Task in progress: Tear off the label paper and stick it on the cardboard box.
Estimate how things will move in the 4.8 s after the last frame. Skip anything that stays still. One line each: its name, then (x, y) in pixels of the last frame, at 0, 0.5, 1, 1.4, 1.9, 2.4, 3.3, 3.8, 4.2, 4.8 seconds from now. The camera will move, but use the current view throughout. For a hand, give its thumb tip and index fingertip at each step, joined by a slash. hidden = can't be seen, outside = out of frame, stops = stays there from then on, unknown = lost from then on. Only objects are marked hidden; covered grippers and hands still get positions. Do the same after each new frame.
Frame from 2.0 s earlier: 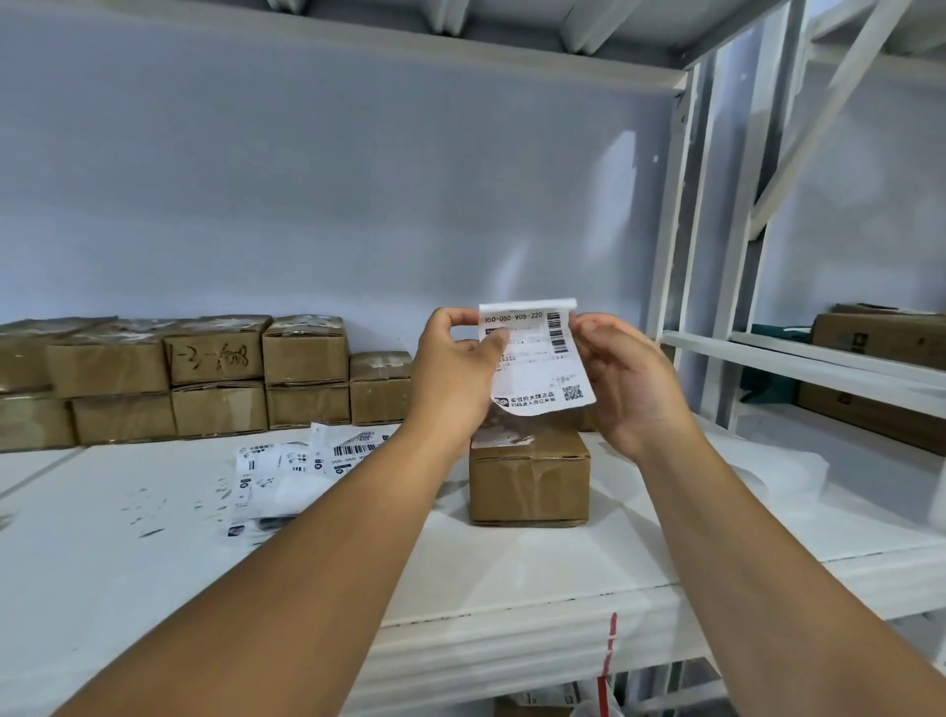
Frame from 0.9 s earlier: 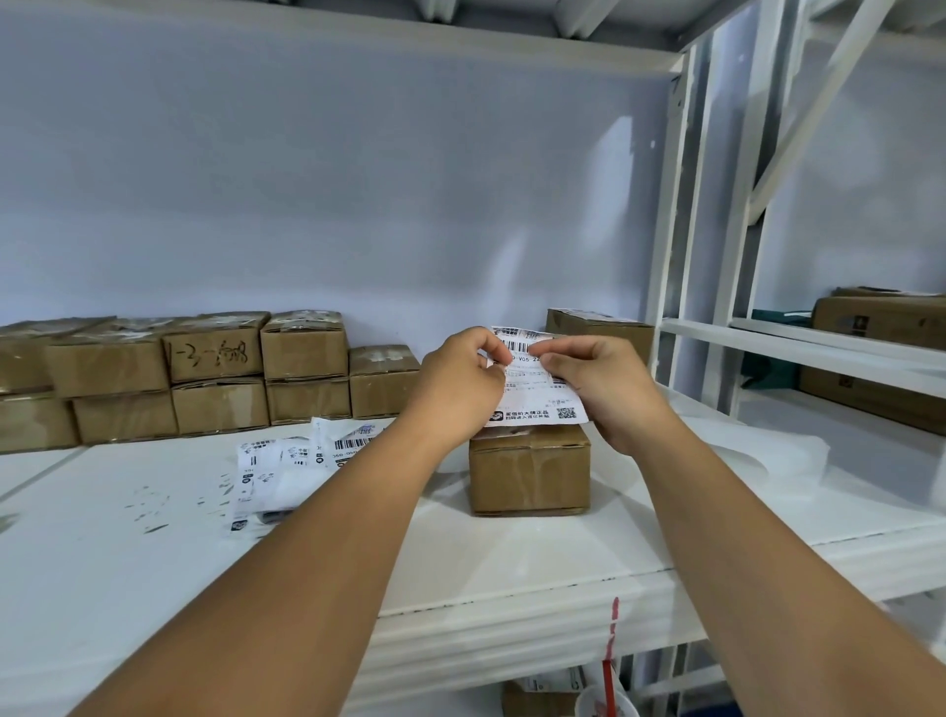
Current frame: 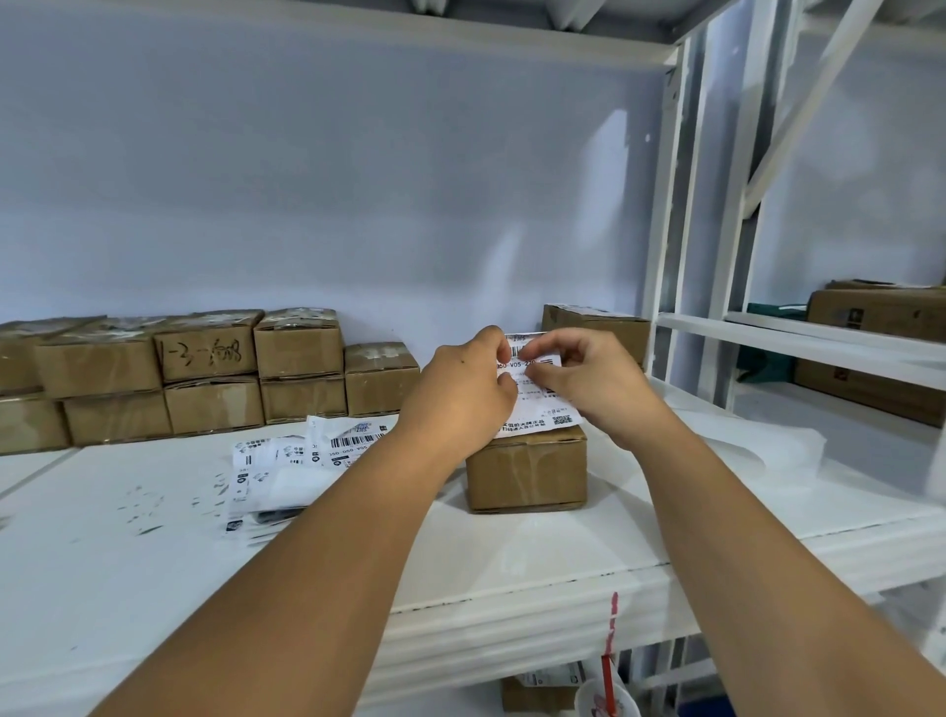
small taped cardboard box: (526, 461) (526, 461) (526, 461) (526, 461) (526, 461) (523, 451) (536, 393) (527, 371) (531, 375) (529, 387)
white printed shipping label: (534, 390) (535, 393) (535, 397) (534, 404) (534, 407) (531, 406) (544, 366) stops
left hand: (504, 366)/(505, 354) (511, 361)/(507, 336) (505, 372)/(504, 362) (506, 375)/(504, 377) (501, 382)/(507, 386) (513, 381)/(498, 368) (517, 363)/(497, 314) (499, 330)/(471, 301) (490, 328)/(472, 289) (477, 340)/(459, 316)
right hand: (528, 365)/(519, 354) (529, 365)/(520, 349) (521, 378)/(510, 352) (520, 382)/(512, 363) (550, 380)/(518, 374) (545, 383)/(525, 374) (562, 347)/(547, 313) (576, 319)/(584, 319) (564, 315)/(573, 313) (558, 311)/(564, 311)

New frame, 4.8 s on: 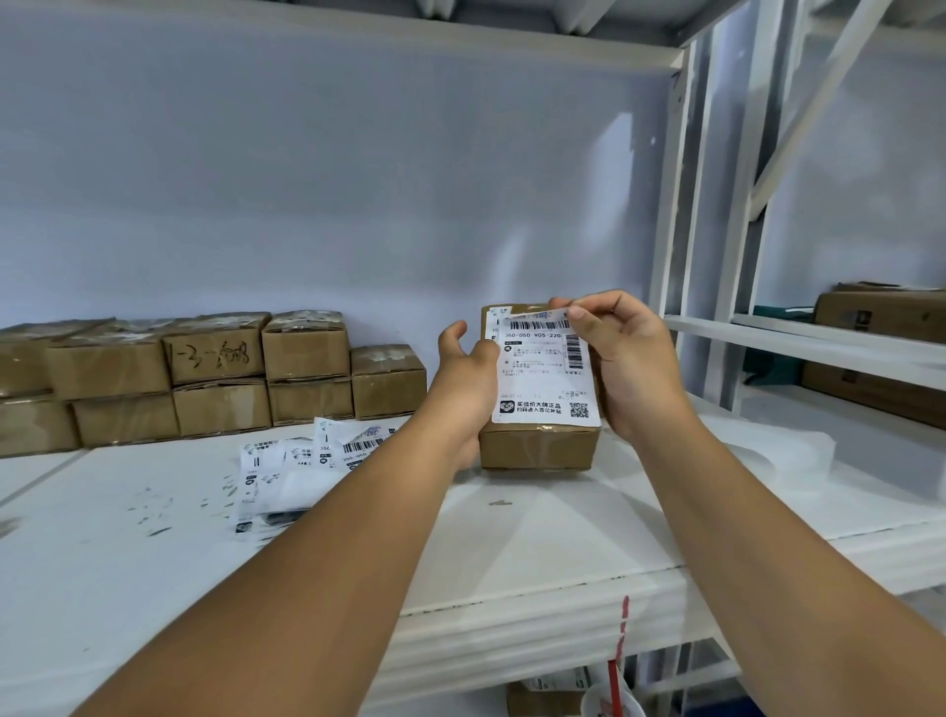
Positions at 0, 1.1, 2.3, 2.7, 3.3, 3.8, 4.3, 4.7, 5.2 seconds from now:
small taped cardboard box: (538, 389) (549, 380) (491, 366) (515, 363) (518, 400) (519, 377) (532, 381) (538, 380) (527, 373)
white printed shipping label: (545, 368) (558, 371) (506, 354) (524, 340) (517, 368) (516, 358) (530, 358) (537, 358) (528, 356)
left hand: (484, 342)/(466, 318) (501, 334)/(503, 314) (427, 285)/(425, 307) (493, 321)/(438, 308) (487, 403)/(491, 364) (537, 405)/(499, 358) (535, 425)/(514, 358) (533, 410)/(503, 344) (442, 358)/(443, 361)
right hand: (565, 313)/(572, 313) (589, 311)/(597, 313) (522, 344)/(521, 311) (553, 331)/(538, 337) (527, 387)/(531, 376) (546, 400)/(560, 366) (560, 399)/(556, 361) (554, 391)/(558, 349) (535, 397)/(519, 400)

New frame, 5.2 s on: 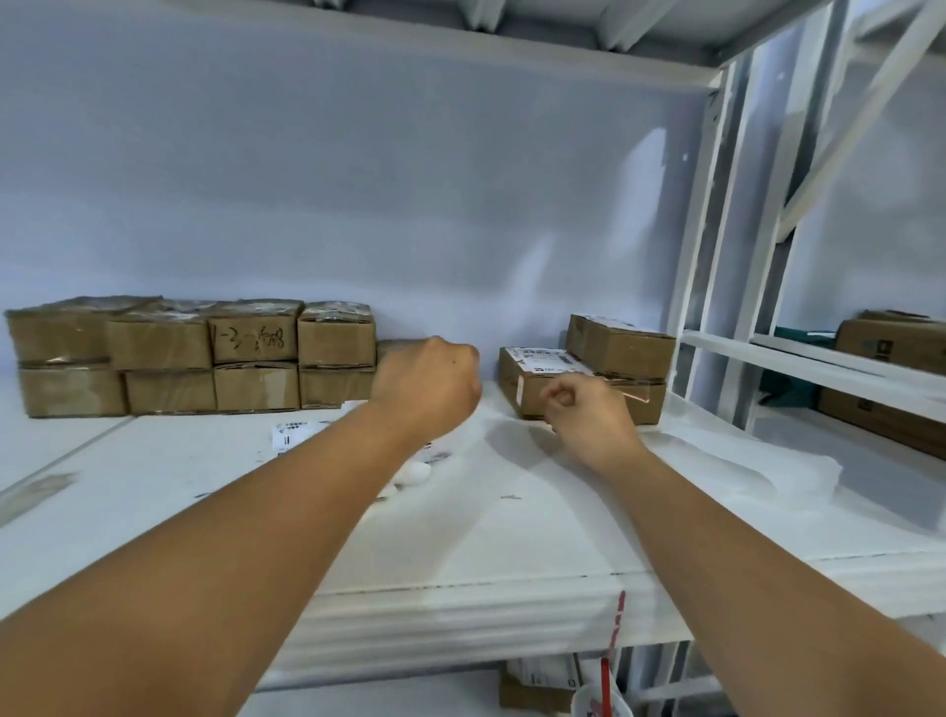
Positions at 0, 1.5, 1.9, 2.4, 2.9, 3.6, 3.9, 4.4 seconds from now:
small cardboard box with handwriting: (390, 353) (440, 353) (453, 382) (514, 441) (531, 472) stops
white printed shipping label: hidden (369, 384) (344, 359) (430, 363) (543, 395) (517, 392) (523, 402) (518, 403)
left hand: (464, 357)/(465, 360) (313, 344)/(328, 336) (297, 340)/(307, 339) (384, 322)/(391, 329) (507, 355)/(517, 364) (475, 330)/(497, 349) (478, 350)/(493, 359) (479, 349)/(488, 355)
right hand: (549, 401)/(534, 403) (452, 343)/(473, 323) (454, 381)/(472, 346) (482, 442)/(526, 381) (586, 427)/(568, 366) (513, 347)/(516, 329) (521, 354)/(544, 336) (505, 363)/(510, 343)

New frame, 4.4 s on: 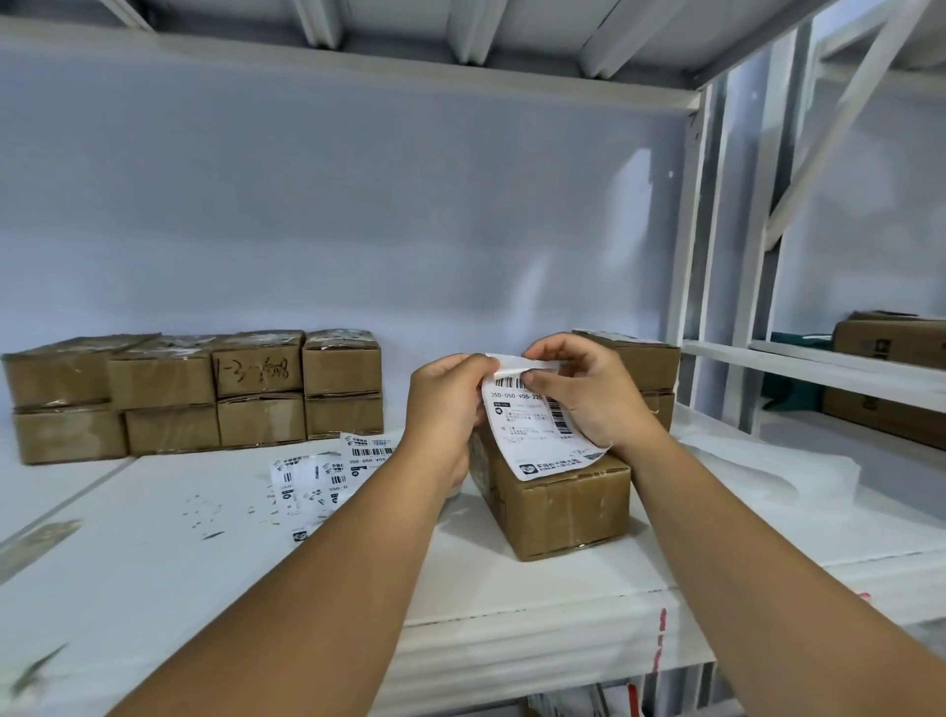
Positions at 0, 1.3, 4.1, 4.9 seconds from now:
white printed shipping label: (534, 420) (516, 393) (541, 393) (543, 369)
white label backing paper: hidden (465, 386) (783, 470) (783, 470)
left hand: (492, 368)/(502, 372) (460, 376)/(467, 380) (593, 307)/(578, 274) (507, 390)/(514, 352)
right hand: (518, 380)/(523, 360) (554, 347)/(559, 337) (556, 386)/(557, 353) (554, 376)/(554, 358)

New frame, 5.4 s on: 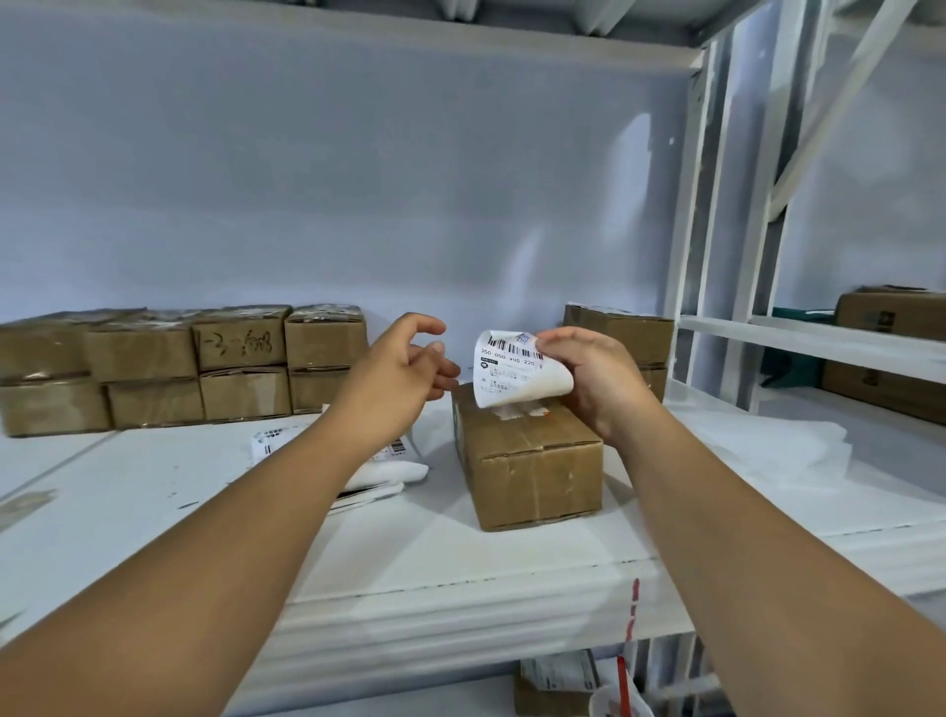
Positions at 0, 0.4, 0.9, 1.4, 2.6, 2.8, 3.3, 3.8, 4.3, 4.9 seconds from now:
small cardboard box with handwriting: (526, 455) (526, 455) (548, 446) (548, 449) stops
white printed shipping label: (517, 368) (525, 393) (577, 373) (662, 317) (524, 381) (526, 381) (522, 384) (523, 388) (527, 395) (528, 396)
left hand: (432, 344)/(449, 331) (467, 364)/(478, 343) (500, 400)/(511, 387) (502, 396)/(519, 393) (485, 390)/(491, 307) (478, 385)/(494, 318) (474, 377)/(495, 328) (505, 395)/(477, 387) (501, 396)/(504, 397) (499, 392)/(509, 384)
right hand: (535, 352)/(531, 345) (525, 358)/(523, 357) (577, 308)/(572, 298) (641, 276)/(644, 271) (530, 350)/(529, 341) (531, 349)/(530, 340) (526, 354)/(524, 344) (526, 356)/(526, 346) (519, 370)/(521, 362) (526, 371)/(521, 356)

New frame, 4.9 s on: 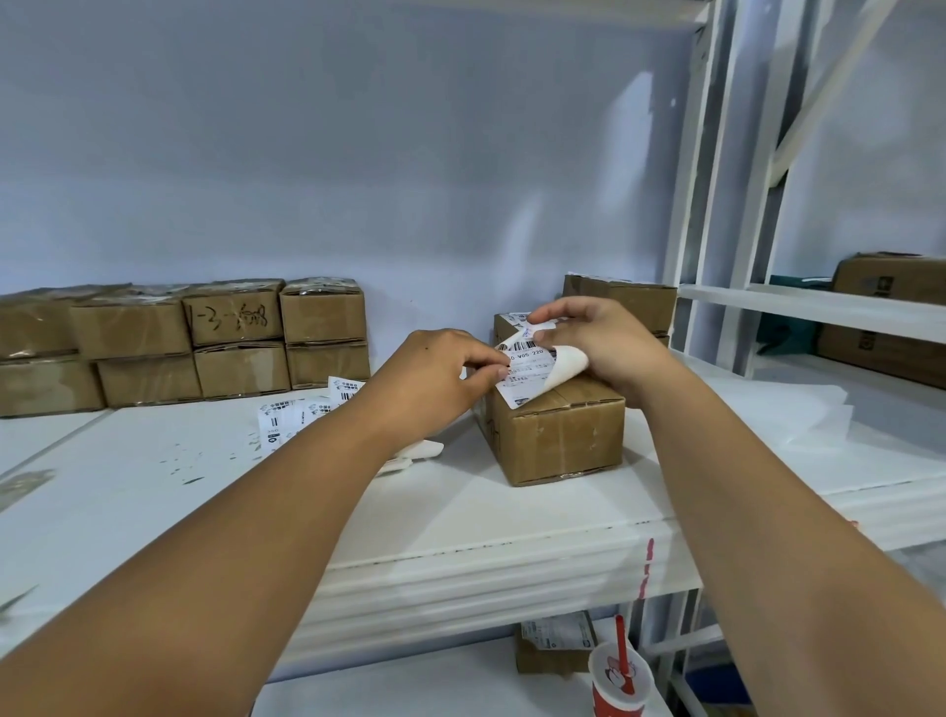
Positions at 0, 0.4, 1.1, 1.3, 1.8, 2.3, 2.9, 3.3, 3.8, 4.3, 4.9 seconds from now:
small cardboard box with handwriting: (551, 423) (551, 423) (551, 423) (551, 423) (557, 419) (556, 417) (549, 418) (526, 412) stops
white printed shipping label: (535, 365) (535, 360) (532, 361) (532, 366) (530, 365) (533, 366) (523, 363) (499, 359) (503, 365) (510, 366) (518, 377)
left hand: (506, 361)/(515, 353) (507, 363)/(515, 354) (503, 364)/(515, 355) (504, 363)/(512, 351) (498, 361)/(510, 361) (499, 362)/(529, 359) (502, 360)/(500, 354) (461, 353)/(454, 378) (456, 347)/(470, 351) (480, 354)/(496, 349) (487, 355)/(495, 349)
right hand: (531, 340)/(527, 325) (533, 343)/(528, 328) (544, 333)/(530, 318) (536, 334)/(525, 316) (546, 343)/(530, 326) (541, 347)/(530, 334) (533, 347)/(523, 331) (521, 347)/(520, 328) (511, 355)/(499, 359) (508, 350)/(492, 347) (546, 384)/(486, 361)

